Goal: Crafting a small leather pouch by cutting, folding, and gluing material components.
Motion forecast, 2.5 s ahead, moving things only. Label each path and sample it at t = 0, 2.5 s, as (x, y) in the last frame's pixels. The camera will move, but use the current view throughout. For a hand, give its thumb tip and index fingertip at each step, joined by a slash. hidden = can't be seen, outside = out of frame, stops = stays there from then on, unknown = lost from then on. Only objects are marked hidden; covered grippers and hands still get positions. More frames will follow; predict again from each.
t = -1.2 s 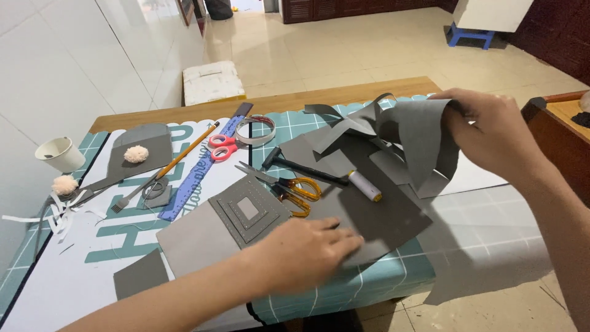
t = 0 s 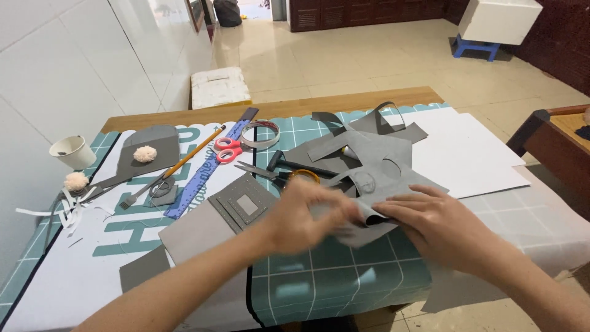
gray leather sheet with cutouts: (380, 175) (371, 148)
large dark gray sheet: (327, 161) (340, 180)
left hand: (357, 208)/(363, 214) (141, 131)/(140, 133)
right hand: (396, 223)/(374, 205) (421, 242)/(394, 215)

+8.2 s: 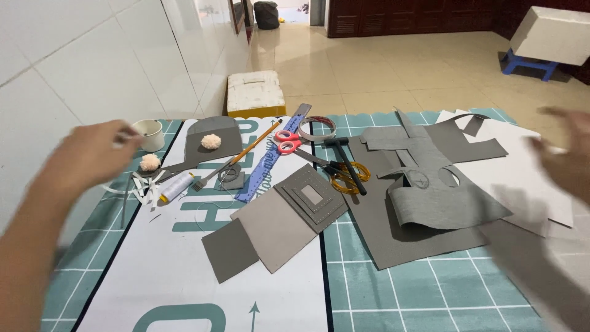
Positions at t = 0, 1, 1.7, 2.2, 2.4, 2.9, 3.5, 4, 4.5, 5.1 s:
stitched gray leather pouch panel: (288, 217) (286, 214) (277, 221) (270, 230) (275, 229) (275, 229) (279, 234) (280, 246) (279, 251) (280, 251)
small gray sandpaper piece: hidden hidden hidden hidden hidden (251, 123) (337, 161) (315, 175) (303, 177) (314, 175)
left hand: (142, 138)/(137, 140) (192, 155)/(198, 151) (157, 160)/(159, 158) (256, 149)/(255, 148) (274, 136)/(269, 135) (252, 124)/(249, 124) (302, 204)/(293, 184) (305, 186)/(307, 182) stops
right hand: (530, 136)/(540, 111) (321, 203)/(317, 194) (321, 210)/(317, 196) (315, 214)/(311, 201) (326, 201)/(323, 190) (333, 187)/(328, 173) (331, 172)/(338, 158) (322, 178)/(314, 168) (316, 188)/(302, 175) (333, 183)/(313, 172)

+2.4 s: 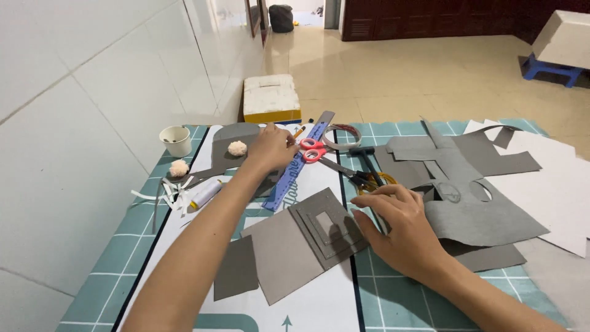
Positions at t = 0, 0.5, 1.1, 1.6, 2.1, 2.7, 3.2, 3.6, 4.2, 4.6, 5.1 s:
stitched gray leather pouch panel: (302, 243) (302, 243) (308, 248) (311, 262) (311, 267) (312, 268) (316, 271) (316, 275) (319, 272) (319, 274) (318, 280)
small gray sandpaper piece: hidden (279, 133) (368, 176) (346, 190) (333, 191) (344, 189) (338, 193) (331, 197) (349, 196) (342, 196) (337, 199)
left hand: (299, 146)/(293, 145) (280, 135)/(276, 134) (331, 218)/(320, 196) (335, 201)/(336, 196) (332, 201)/(334, 197) (335, 201)/(335, 197) (333, 204)/(337, 201) (330, 205)/(336, 204) (335, 203)/(340, 201) stops
right hand: (356, 216)/(353, 204) (365, 203)/(359, 187) (362, 187)/(369, 172) (354, 193)/(345, 183) (347, 203)/(333, 189) (364, 198)/(343, 186) (357, 203)/(340, 191) (345, 209)/(333, 200) (356, 202)/(347, 193) (354, 207)/(344, 198) (349, 213)/(341, 201)

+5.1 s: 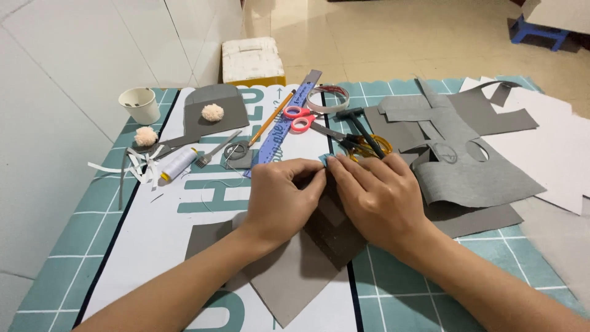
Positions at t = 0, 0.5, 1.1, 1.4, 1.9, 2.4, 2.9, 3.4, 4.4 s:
stitched gray leather pouch panel: (306, 249) (307, 247) (308, 246) (305, 247) (307, 250) (317, 207) (339, 216) (350, 232) (341, 253)
small gray sandpaper piece: (325, 160) (334, 159) (341, 164) (330, 158) (325, 156) (377, 122) (386, 115) (370, 125) (326, 171)
left hand: (325, 168)/(329, 166) (325, 166)/(330, 166) (322, 164)/(326, 165) (326, 166)/(330, 167) (329, 168)/(331, 167) (301, 136)/(302, 124) (316, 147)/(311, 129) (293, 122)/(307, 144) (320, 182)/(324, 188)
right hand: (339, 174)/(330, 162) (345, 172)/(334, 163) (354, 175)/(344, 165) (342, 170)/(330, 157) (337, 178)/(325, 162) (379, 134)/(372, 152) (393, 124)/(380, 129) (374, 127)/(366, 127) (337, 178)/(329, 166)

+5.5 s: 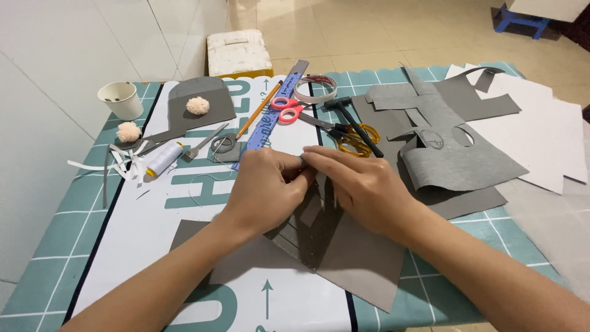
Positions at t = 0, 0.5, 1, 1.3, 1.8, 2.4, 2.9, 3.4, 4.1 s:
stitched gray leather pouch panel: (336, 235) (338, 229) (337, 237) (335, 229) (336, 234) (330, 225) (330, 228) (327, 228) (316, 253)
small gray sandpaper piece: (304, 158) (317, 149) (309, 158) (333, 146) (314, 151) (329, 152) (314, 150) (337, 147) (317, 166)
left hand: (303, 168)/(312, 182) (307, 161)/(316, 170) (309, 165)/(320, 174) (305, 160)/(316, 161) (310, 166)/(319, 176) (302, 156)/(310, 152) (309, 163)/(316, 157) (306, 161)/(314, 159) (317, 182)/(323, 178)
right hand: (336, 167)/(305, 155) (336, 154)/(321, 144) (340, 171)/(306, 158) (351, 151)/(336, 138) (328, 160)/(311, 147) (344, 155)/(329, 149) (329, 158)/(314, 146) (351, 151)/(335, 139) (362, 147)/(355, 129)

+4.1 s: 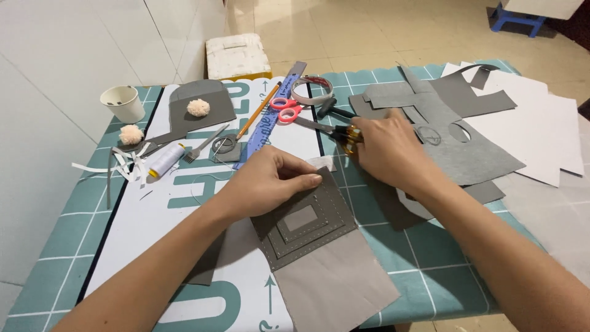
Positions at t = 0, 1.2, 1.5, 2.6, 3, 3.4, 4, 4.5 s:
stitched gray leather pouch panel: (318, 249) (299, 217) (296, 215) (279, 226) (274, 225) (284, 213) stops
orange-handled scissors: (343, 134) (330, 159) (331, 158) (330, 164) (333, 161) (323, 146) stops
left hand: (318, 179)/(324, 175) (288, 140)/(295, 131) (286, 139)/(293, 129) (285, 148)/(292, 140) (281, 148)/(288, 141) (269, 137)/(281, 132) stops
right hand: (361, 145)/(354, 128) (342, 174)/(310, 146) (344, 175)/(311, 146) (346, 179)/(310, 146) (351, 176)/(311, 138) (344, 164)/(320, 127) stops

